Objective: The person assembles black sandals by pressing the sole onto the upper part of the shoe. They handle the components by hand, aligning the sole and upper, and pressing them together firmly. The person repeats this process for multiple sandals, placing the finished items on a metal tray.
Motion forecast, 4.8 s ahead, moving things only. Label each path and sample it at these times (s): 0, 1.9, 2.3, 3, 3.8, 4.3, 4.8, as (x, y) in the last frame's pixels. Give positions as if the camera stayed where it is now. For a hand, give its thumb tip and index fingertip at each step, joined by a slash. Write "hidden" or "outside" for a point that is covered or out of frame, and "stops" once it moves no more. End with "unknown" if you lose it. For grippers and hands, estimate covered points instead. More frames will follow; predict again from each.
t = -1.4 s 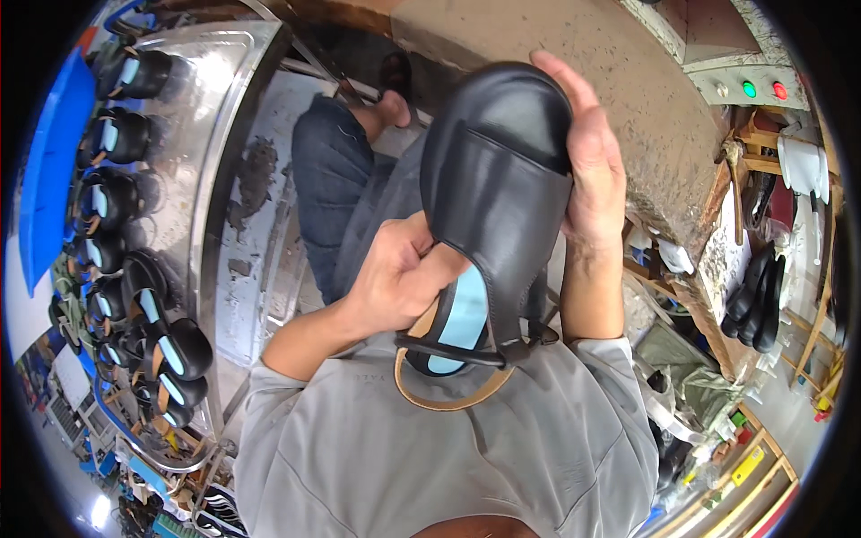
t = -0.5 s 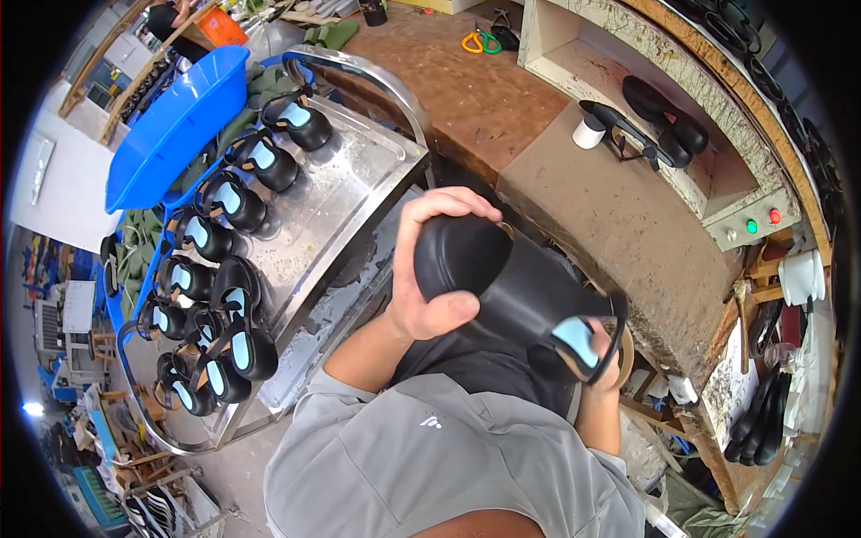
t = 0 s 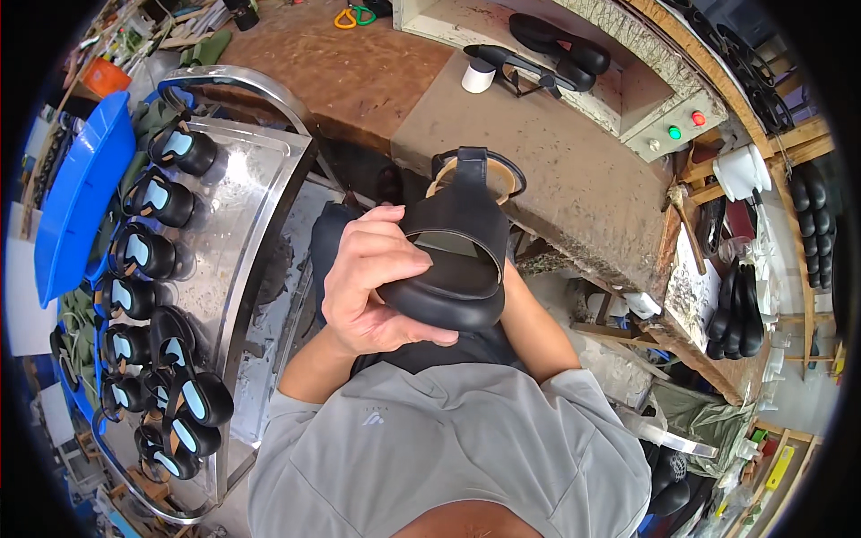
black block-heel sandal with blue insole: (455, 249) (194, 295) stops
black sandal upper with straps: (521, 71) (521, 71) (521, 71) (514, 76) (492, 206) (489, 233) (479, 222)
black sandal upper with straps: hidden hidden (763, 63) (751, 47) (521, 74) (529, 86) (529, 86)
left hand: (458, 348)/(427, 259) (340, 277)/(328, 261) (413, 117)/(411, 107) (455, 63)/(460, 50) (480, 177)/(485, 165) (492, 216)/(501, 209) (473, 199)/(485, 194)
right hand: (482, 203)/(437, 198) outside unknown

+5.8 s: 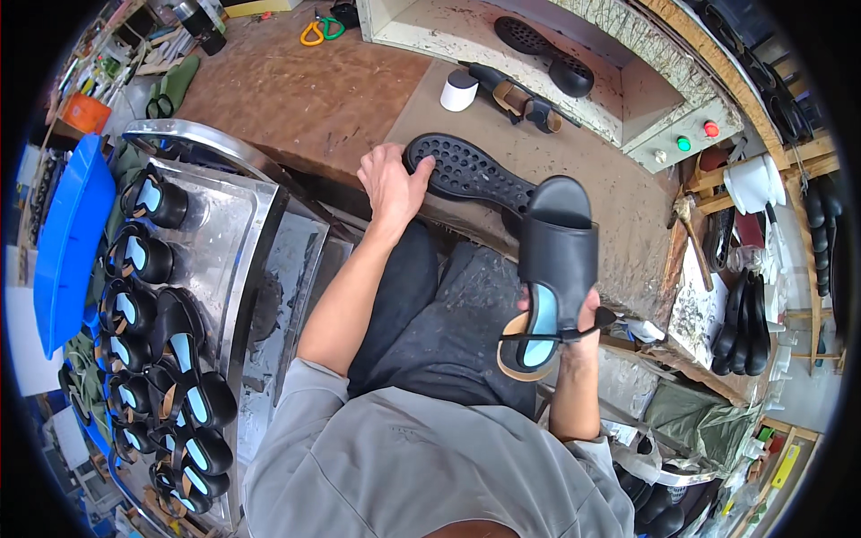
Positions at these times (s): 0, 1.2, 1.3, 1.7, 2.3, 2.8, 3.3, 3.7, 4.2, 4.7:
black sandal upper with straps: (554, 276) (486, 322) (486, 324) (487, 326) (476, 335) (467, 333) (463, 332) (522, 316) (530, 332) (502, 352)
black block-heel sole with honeycomb holes: (478, 179) (455, 255) (456, 255) (457, 258) (459, 266) (458, 266) (470, 271) (504, 258) (503, 280) (488, 298)
left hand: (432, 160)/(404, 147) (462, 273)/(457, 218) (462, 272)/(457, 219) (464, 272)/(460, 223) (461, 277)/(457, 230) (467, 269)/(474, 234) (471, 284)/(481, 255) (500, 310)/(503, 234) (506, 286)/(496, 255) (490, 306)/(479, 255)
right hand: (580, 289)/(544, 265) (499, 324)/(487, 306) (499, 324)/(488, 307) (498, 325)/(487, 307) (493, 338)/(483, 320) (486, 341)/(475, 328) (483, 332)/(477, 326) (525, 320)/(517, 310) (533, 311)/(516, 306) (493, 359)/(497, 342)

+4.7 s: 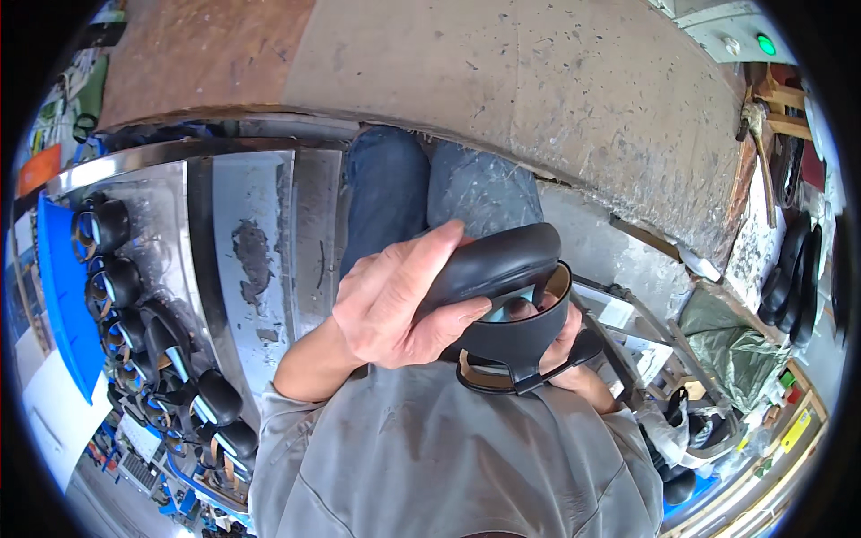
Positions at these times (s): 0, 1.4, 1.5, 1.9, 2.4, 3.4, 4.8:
black sandal upper with straps: (514, 323) (482, 367) (483, 372) (476, 374) (473, 378) (483, 373) (398, 438)
black block-heel sole with honeycomb holes: (484, 262) (418, 324) (417, 329) (421, 344) (417, 348) (442, 346) (370, 357)
left hand: (481, 298)/(450, 220) (317, 314)/(414, 238) (328, 330)/(415, 243) (383, 384)/(428, 259) (390, 401)/(426, 260) (465, 393)/(439, 302) (374, 413)/(359, 281)
right hand: (504, 323)/(509, 299) (445, 382)/(499, 321) (448, 382)/(496, 330) (447, 386)/(487, 342) (447, 390)/(483, 345) (452, 390)/(493, 344) (410, 436)/(395, 288)

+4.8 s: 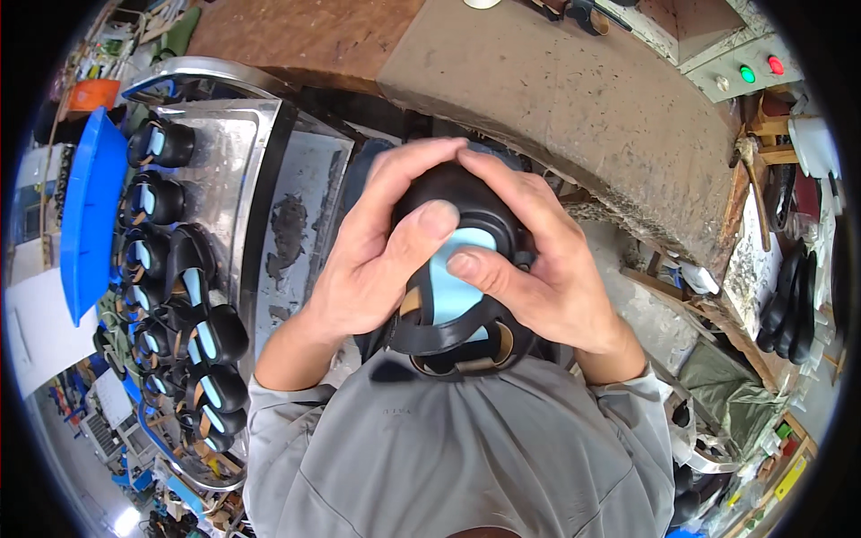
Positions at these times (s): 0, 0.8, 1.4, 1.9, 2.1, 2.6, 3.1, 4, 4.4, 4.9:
black sandal upper with straps: (455, 299) (468, 331) (519, 336) (502, 353) (503, 357) (490, 370) (499, 364) (475, 349) (476, 409) (473, 346)
black block-heel sole with honeycomb holes: (455, 202) (479, 237) (490, 269) (475, 279) (479, 283) (477, 292) (487, 290) (424, 278) (422, 314) (421, 277)
left hand: (456, 232)/(456, 153) (478, 303)/(488, 230) (470, 368)/(491, 296) (477, 385)/(489, 290) (481, 385)/(489, 297) (460, 368)/(482, 314) (478, 382)/(489, 315) (454, 371)/(450, 280) (403, 338)/(430, 317) (449, 389)/(456, 297)
right hand: (474, 280)/(476, 170) (489, 293)/(465, 185) (584, 223)/(529, 142) (513, 342)/(499, 145) (505, 355)/(497, 146) (521, 324)/(473, 170) (517, 321)/(490, 166) (473, 365)/(496, 293) (474, 379)/(512, 365) (458, 358)/(454, 295)

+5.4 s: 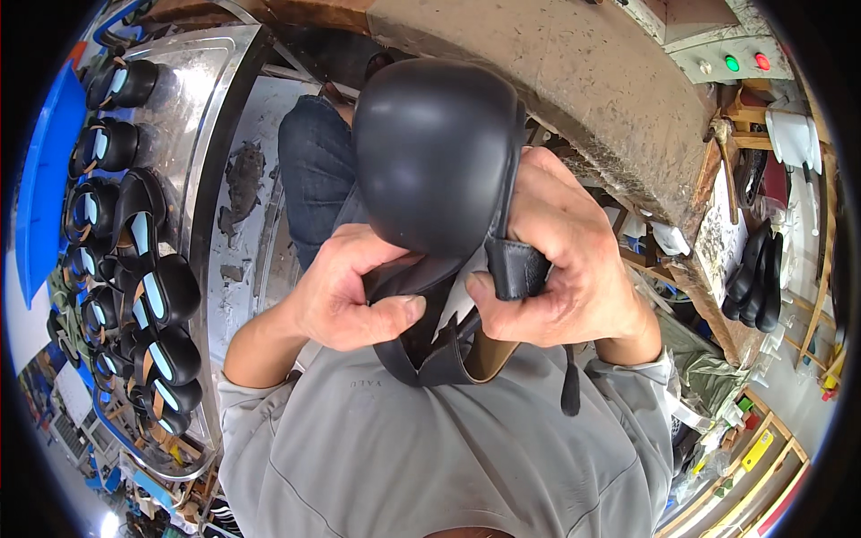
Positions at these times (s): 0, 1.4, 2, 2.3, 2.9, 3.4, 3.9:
black sandal upper with straps: (484, 296) (493, 284) (522, 276) (530, 289) (550, 304) (545, 295) (521, 285)
black block-heel sole with honeycomb holes: (430, 199) (457, 198) (487, 196) (499, 196) (523, 202) stops
left hand: (419, 307)/(448, 241) (462, 318)/(474, 229) (460, 327)/(473, 251) (484, 315)/(472, 240) (494, 317)/(478, 266) (483, 356)/(479, 260) (456, 296)/(467, 236)
right hand: (499, 275)/(481, 232) (499, 273)/(507, 227) (490, 289)/(562, 113) (499, 308)/(549, 97) (559, 287)/(529, 129) (570, 269)/(560, 117) (563, 251)/(558, 92)

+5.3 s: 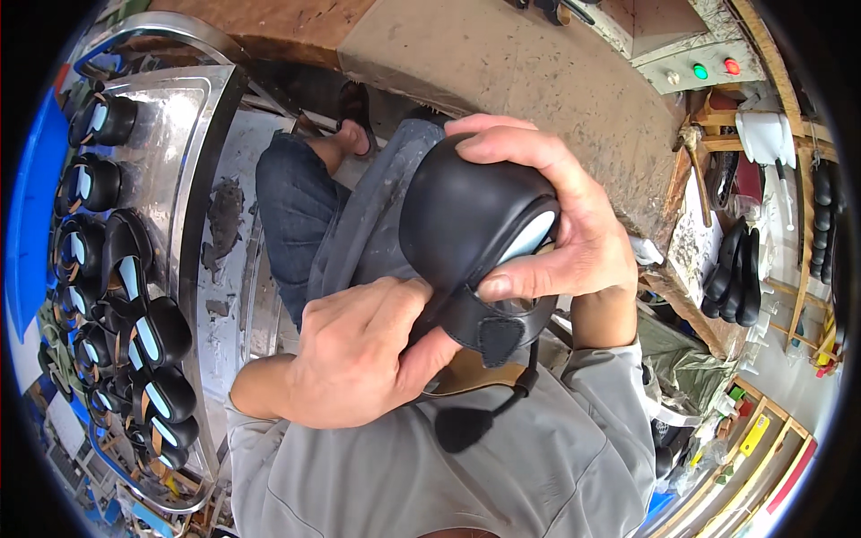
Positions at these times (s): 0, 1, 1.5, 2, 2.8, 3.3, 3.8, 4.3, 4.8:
black sandal upper with straps: (491, 323) (360, 290) (309, 306) (362, 270) (480, 308) (472, 308) (413, 302) (395, 351) (447, 218)
black block-heel sole with honeycomb holes: (461, 235) (431, 231) (382, 237) (442, 230) (454, 237) (432, 210) (371, 191) (352, 225) (479, 146)
left hand: (450, 328)/(431, 291) (373, 303)/(387, 264) (375, 352)/(380, 291) (404, 333)/(414, 275) (411, 279)/(446, 222) (430, 271)/(473, 210) (336, 176)/(401, 140) (395, 271)/(389, 143) (279, 256)/(291, 182)
right hand: (479, 286)/(469, 150) (414, 300)/(410, 308) (431, 339)/(433, 350) (423, 317)/(405, 243) (505, 270)/(497, 147) (460, 257)/(473, 164) (397, 256)/(387, 160) (406, 299)/(388, 214) (596, 182)/(616, 124)

